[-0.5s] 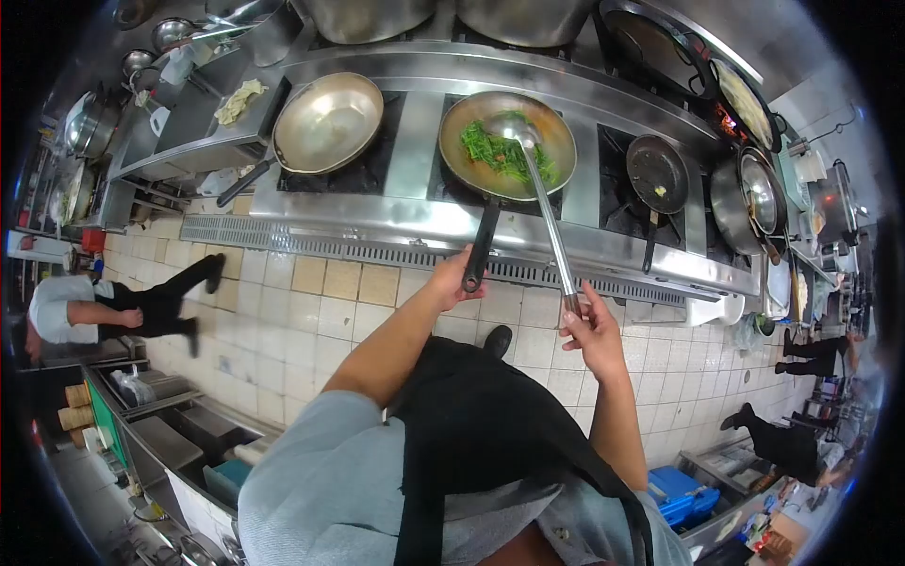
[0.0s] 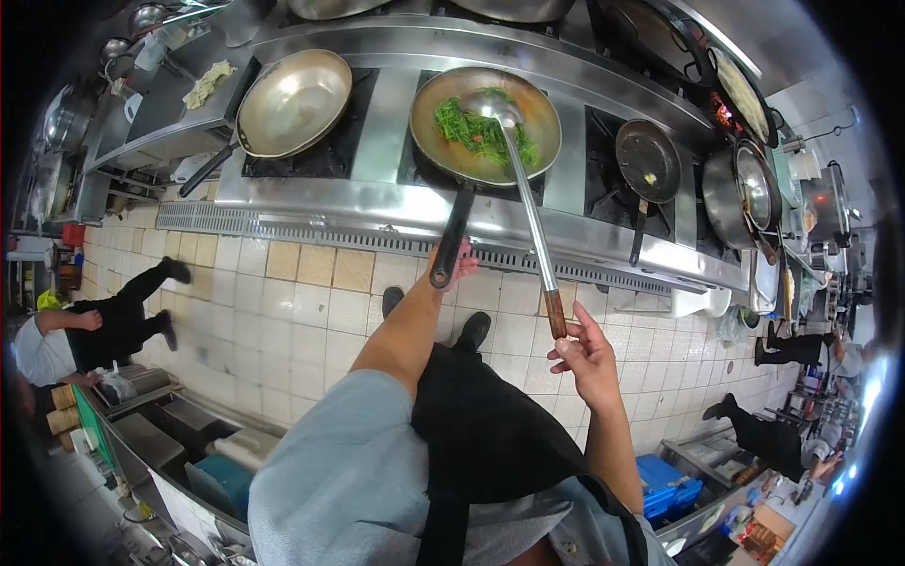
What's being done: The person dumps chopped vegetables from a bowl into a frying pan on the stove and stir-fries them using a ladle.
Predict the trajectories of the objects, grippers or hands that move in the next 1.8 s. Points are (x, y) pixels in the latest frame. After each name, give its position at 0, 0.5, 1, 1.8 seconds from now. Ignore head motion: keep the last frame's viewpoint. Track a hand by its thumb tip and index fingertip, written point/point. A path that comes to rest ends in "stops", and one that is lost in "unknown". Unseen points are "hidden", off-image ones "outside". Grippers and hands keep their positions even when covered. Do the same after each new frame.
right hand: (559, 343)/(578, 305) (558, 356)/(570, 317) (576, 378)/(573, 332) (557, 322)/(566, 277)

